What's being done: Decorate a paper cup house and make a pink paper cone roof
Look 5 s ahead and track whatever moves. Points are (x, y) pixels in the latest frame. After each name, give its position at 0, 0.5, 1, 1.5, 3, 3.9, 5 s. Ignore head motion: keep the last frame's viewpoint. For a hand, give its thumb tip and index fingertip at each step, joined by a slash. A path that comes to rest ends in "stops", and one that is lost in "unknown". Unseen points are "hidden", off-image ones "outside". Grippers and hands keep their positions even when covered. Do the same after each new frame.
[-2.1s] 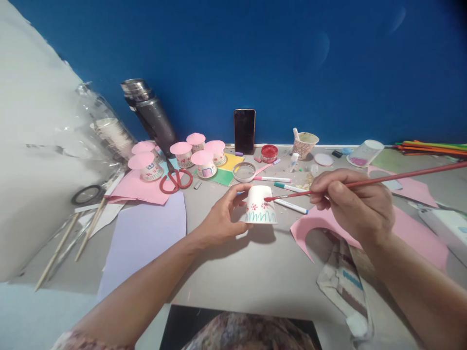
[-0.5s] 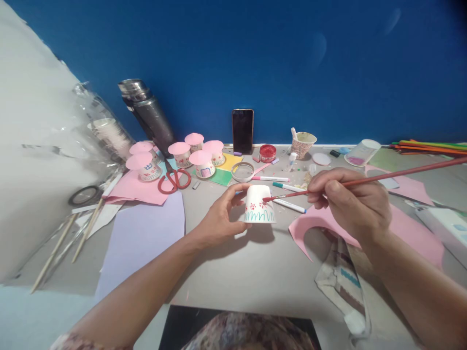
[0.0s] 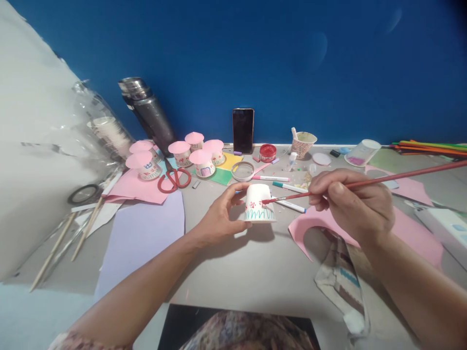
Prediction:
long red paintbrush: (371, 181) (364, 182) (368, 182) (315, 221) (343, 191) stops
right hand: (328, 185)/(313, 195) (318, 187)/(306, 197) (321, 186)/(308, 197) (276, 232)/(275, 177) (307, 193)/(296, 201) (304, 191)/(293, 202) (303, 193)/(293, 203)

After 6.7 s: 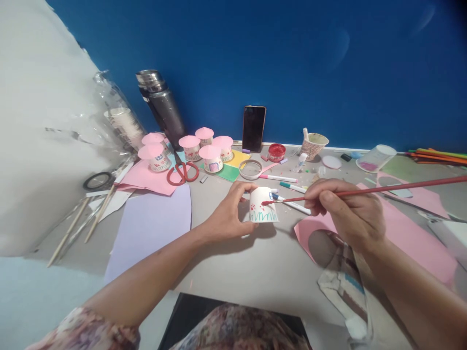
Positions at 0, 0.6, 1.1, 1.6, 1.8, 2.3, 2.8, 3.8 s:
long red paintbrush: (364, 191) (367, 192) (364, 196) (361, 197) (364, 196) (368, 193) (375, 191) (376, 189)
right hand: (321, 192)/(307, 201) (326, 193)/(311, 202) (321, 197)/(307, 205) (319, 199)/(305, 209) (321, 197)/(307, 207) (325, 193)/(311, 204) (330, 191)/(315, 201) (330, 191)/(314, 201)

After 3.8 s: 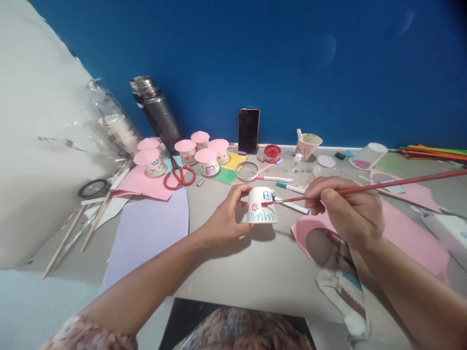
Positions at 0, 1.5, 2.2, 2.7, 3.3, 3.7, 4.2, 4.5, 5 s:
long red paintbrush: (364, 188) (371, 184) (368, 185) (366, 184) (369, 183) (372, 181) (374, 181) (374, 180) (370, 181)
right hand: (322, 190)/(307, 201) (325, 187)/(311, 198) (322, 187)/(308, 200) (319, 187)/(306, 202) (319, 185)/(308, 201) (324, 185)/(310, 199) (328, 183)/(314, 197) (329, 181)/(314, 195) (325, 183)/(311, 196)

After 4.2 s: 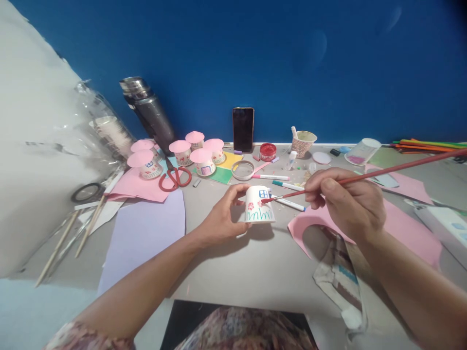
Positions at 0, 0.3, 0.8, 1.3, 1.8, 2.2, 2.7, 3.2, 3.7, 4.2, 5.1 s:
decorated white paper cup: (258, 204) (259, 204) (259, 205) (258, 203) (260, 201) (268, 198) (260, 200) (253, 199) stops
long red paintbrush: (365, 176) (365, 175) (361, 176) (371, 171) (298, 224) (314, 214) (295, 215) (358, 183) (352, 184) (349, 187) (359, 180)
left hand: (254, 225)/(255, 190) (254, 224)/(255, 189) (256, 225)/(255, 189) (257, 225)/(254, 188) (258, 225)/(253, 186) (257, 231)/(247, 176) (259, 230)/(249, 178) (251, 219)/(248, 184) (248, 218)/(245, 185) (249, 218)/(246, 186) (251, 220)/(247, 188)
right hand: (321, 179)/(308, 194) (322, 178)/(308, 192) (318, 179)/(304, 193) (326, 174)/(310, 188) (270, 232)/(268, 181) (277, 218)/(273, 178) (269, 221)/(267, 183) (310, 175)/(296, 170) (312, 187)/(298, 193) (309, 188)/(294, 197) (313, 184)/(299, 195)

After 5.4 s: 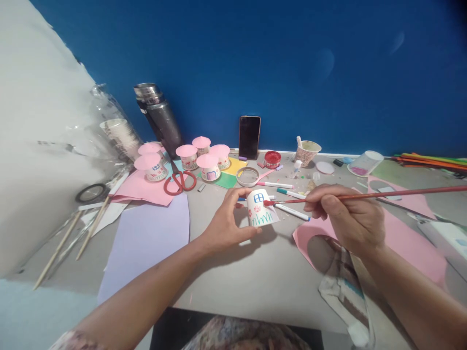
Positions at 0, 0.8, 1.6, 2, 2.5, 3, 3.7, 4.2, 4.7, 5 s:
long red paintbrush: (366, 195) (368, 194) (369, 192) (364, 191) (373, 191) (365, 193) (377, 193) (372, 194) (380, 195) (382, 195)
right hand: (322, 195)/(306, 205) (324, 195)/(306, 204) (324, 194)/(308, 205) (318, 196)/(303, 207) (325, 193)/(309, 203) (320, 195)/(306, 210) (330, 197)/(311, 208) (328, 197)/(311, 209) (329, 196)/(314, 209) (332, 196)/(314, 208)

